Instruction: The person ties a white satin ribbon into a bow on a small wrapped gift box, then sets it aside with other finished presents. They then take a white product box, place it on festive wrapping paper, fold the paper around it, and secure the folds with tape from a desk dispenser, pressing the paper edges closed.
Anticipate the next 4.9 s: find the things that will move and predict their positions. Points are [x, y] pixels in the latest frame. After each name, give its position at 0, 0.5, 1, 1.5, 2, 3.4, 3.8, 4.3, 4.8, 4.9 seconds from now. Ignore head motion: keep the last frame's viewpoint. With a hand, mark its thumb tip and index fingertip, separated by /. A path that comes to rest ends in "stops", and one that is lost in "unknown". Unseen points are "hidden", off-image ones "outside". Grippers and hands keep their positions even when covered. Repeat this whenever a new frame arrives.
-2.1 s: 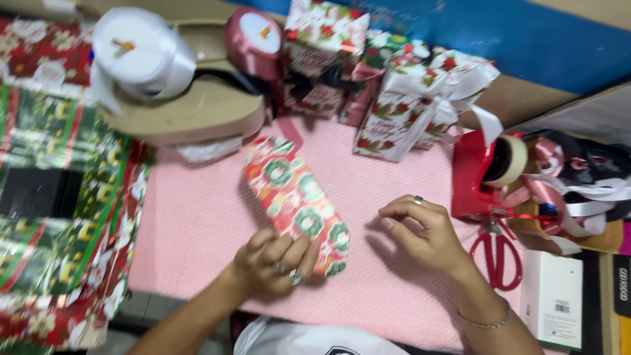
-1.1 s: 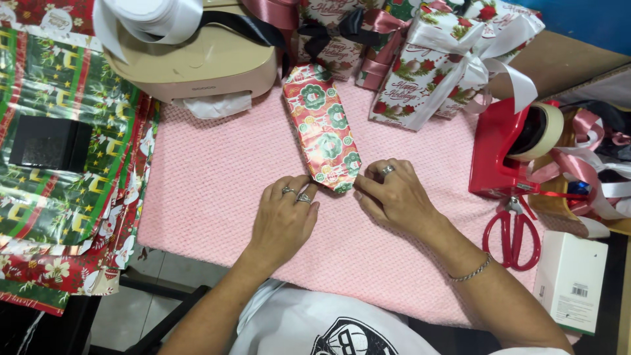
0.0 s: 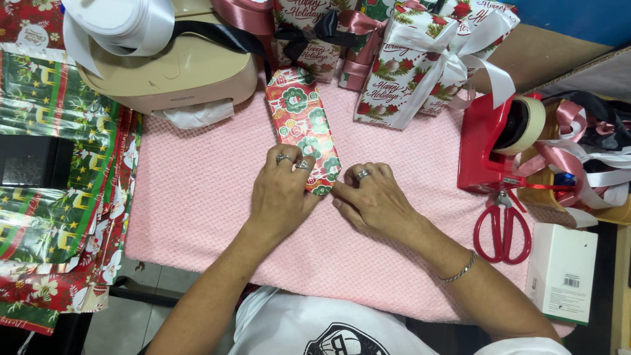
box wrapped in red paper with green wreaths: [304, 130] [303, 128] [303, 128] [303, 129] [299, 127] [297, 122] stops
left hand: [322, 190]/[311, 158] [317, 187]/[315, 164] [316, 187]/[315, 164] [290, 196]/[286, 189] [297, 203]/[292, 187] [299, 201]/[297, 182] [297, 198]/[293, 180] [292, 172]/[293, 149] stops
right hand: [336, 204]/[334, 189] [345, 198]/[340, 179] [339, 211]/[328, 198] [337, 198]/[335, 186] [334, 197]/[333, 182] [314, 193]/[317, 187] [315, 186]/[325, 188] [316, 186]/[328, 189] [311, 199]/[303, 186] [311, 200]/[302, 185]

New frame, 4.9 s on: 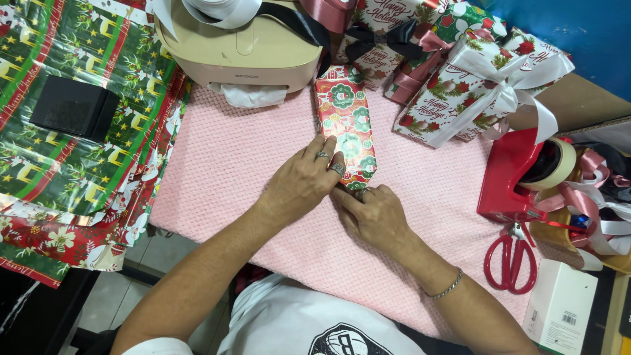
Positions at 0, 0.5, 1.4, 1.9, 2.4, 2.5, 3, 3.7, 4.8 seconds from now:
box wrapped in red paper with green wreaths: [345, 126] [344, 127] [342, 125] [341, 128] [345, 128] [344, 129] [345, 131] [346, 140] [346, 140]
left hand: [326, 173]/[332, 151] [324, 173]/[333, 150] [326, 171]/[331, 151] [338, 200]/[328, 200] [335, 194]/[330, 195] [337, 194]/[329, 195] [334, 194]/[320, 192] [325, 198]/[315, 186] [308, 210]/[305, 205]
right hand: [338, 206]/[333, 190] [340, 206]/[341, 192] [355, 207]/[355, 197] [362, 199]/[360, 187] [358, 190]/[364, 190] [358, 189]/[364, 188] [352, 211]/[359, 195] [361, 206]/[367, 193] [363, 213]/[363, 202]

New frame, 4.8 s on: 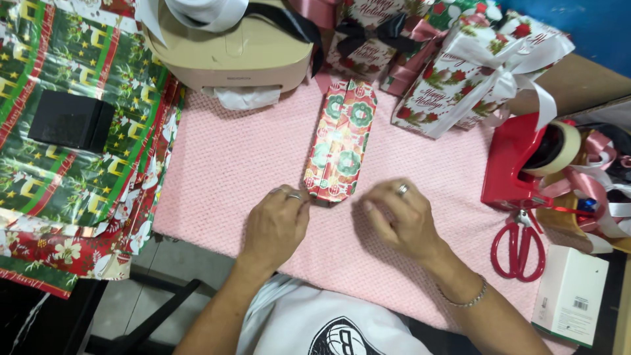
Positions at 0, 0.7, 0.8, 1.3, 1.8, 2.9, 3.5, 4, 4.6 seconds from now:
box wrapped in red paper with green wreaths: [340, 140] [348, 140] [348, 138] [346, 137] [347, 136] [343, 134] stops
left hand: [308, 203]/[305, 199] [325, 206]/[318, 203] [325, 203]/[319, 200] [326, 202]/[320, 197] [329, 202]/[320, 197] [324, 195]/[310, 190] [331, 188]/[313, 174] stops
right hand: [363, 203]/[362, 192] [347, 209]/[352, 205] [349, 207]/[353, 205] [348, 205]/[355, 208] [345, 222]/[342, 205] [364, 196]/[368, 186] [344, 189]/[346, 171] stops

